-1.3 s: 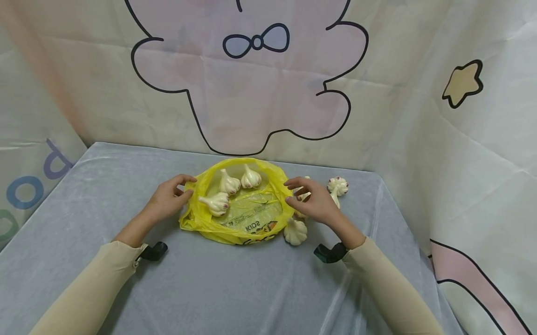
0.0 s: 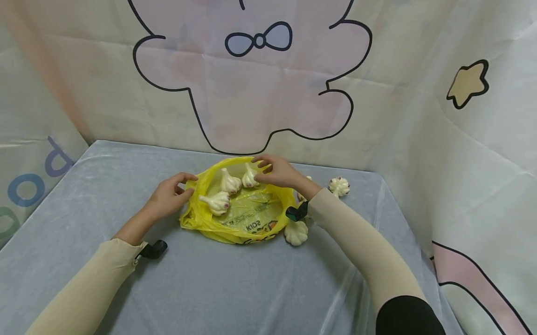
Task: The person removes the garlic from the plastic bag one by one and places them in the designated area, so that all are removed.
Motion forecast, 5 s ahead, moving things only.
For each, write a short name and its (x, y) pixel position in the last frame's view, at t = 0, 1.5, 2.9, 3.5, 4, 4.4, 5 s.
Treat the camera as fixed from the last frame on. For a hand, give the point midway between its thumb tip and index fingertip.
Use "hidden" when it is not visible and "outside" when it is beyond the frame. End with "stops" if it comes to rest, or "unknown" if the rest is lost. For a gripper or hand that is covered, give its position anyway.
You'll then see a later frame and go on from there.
white garlic bulb: (251, 178) (249, 176) (275, 173) (301, 185) (322, 203) (329, 215) (326, 222)
right hand: (255, 170) (245, 172) (276, 166) (303, 180) (325, 198) (332, 210) (328, 218)

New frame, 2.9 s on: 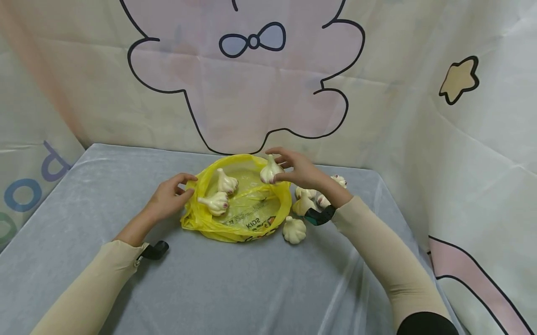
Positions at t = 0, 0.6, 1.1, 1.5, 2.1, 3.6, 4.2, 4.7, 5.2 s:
white garlic bulb: (271, 172) (296, 184) (318, 201) (325, 213) (322, 220) (317, 221) stops
right hand: (272, 165) (299, 179) (321, 196) (328, 208) (324, 216) (315, 203) (293, 188) (260, 181) (227, 191)

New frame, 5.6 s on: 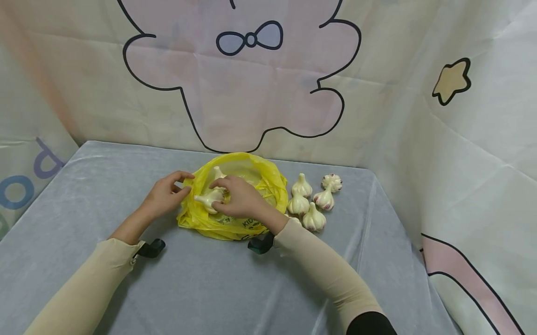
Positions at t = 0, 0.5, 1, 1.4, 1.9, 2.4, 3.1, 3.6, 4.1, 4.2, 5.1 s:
white garlic bulb: (213, 200) (212, 200) (212, 200) (216, 198) (227, 192) (256, 181) (302, 182) (325, 189) (335, 203) (335, 206) (328, 210)
right hand: (214, 197) (209, 200) (207, 203) (212, 201) (223, 192) (256, 178) (305, 179) (330, 185) (340, 200) (341, 203) (331, 208)

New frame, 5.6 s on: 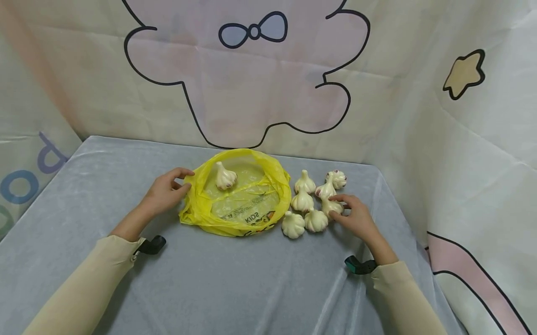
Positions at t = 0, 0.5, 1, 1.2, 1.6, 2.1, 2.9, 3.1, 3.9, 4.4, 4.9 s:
white garlic bulb: (226, 178) (226, 178) (226, 178) (226, 178) (226, 178) (226, 178) (224, 177) (223, 177) (226, 178) (242, 190) (266, 221)
right hand: (335, 207) (332, 195) (307, 177) (290, 166) (263, 158) (232, 164) (223, 170) (222, 170) (226, 171) (243, 185) (266, 216)

